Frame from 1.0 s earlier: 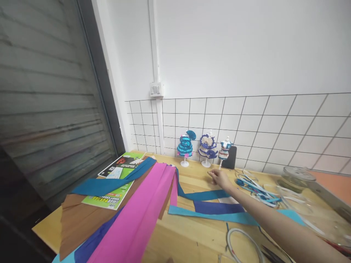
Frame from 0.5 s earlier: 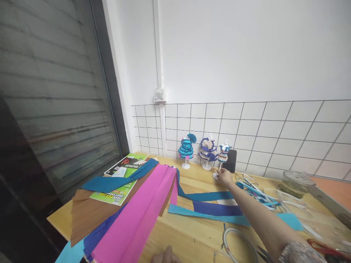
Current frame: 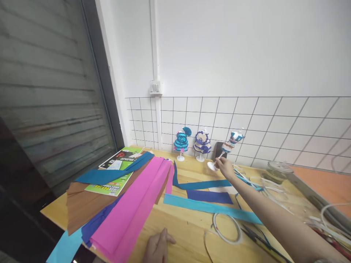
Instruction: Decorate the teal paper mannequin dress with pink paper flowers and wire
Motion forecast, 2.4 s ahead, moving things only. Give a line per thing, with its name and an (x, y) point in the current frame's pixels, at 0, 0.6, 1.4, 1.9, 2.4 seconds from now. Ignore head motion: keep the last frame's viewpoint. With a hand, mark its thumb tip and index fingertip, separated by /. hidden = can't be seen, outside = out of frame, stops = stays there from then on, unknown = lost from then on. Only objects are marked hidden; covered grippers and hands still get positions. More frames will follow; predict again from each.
small white and teal paper dress on mannequin stand: (228, 147) (209, 195) (195, 155) stops
right hand: (216, 159)/(216, 164) (199, 215)/(200, 223) (193, 169)/(193, 173) (196, 175)/(196, 173) (248, 209)/(256, 224)

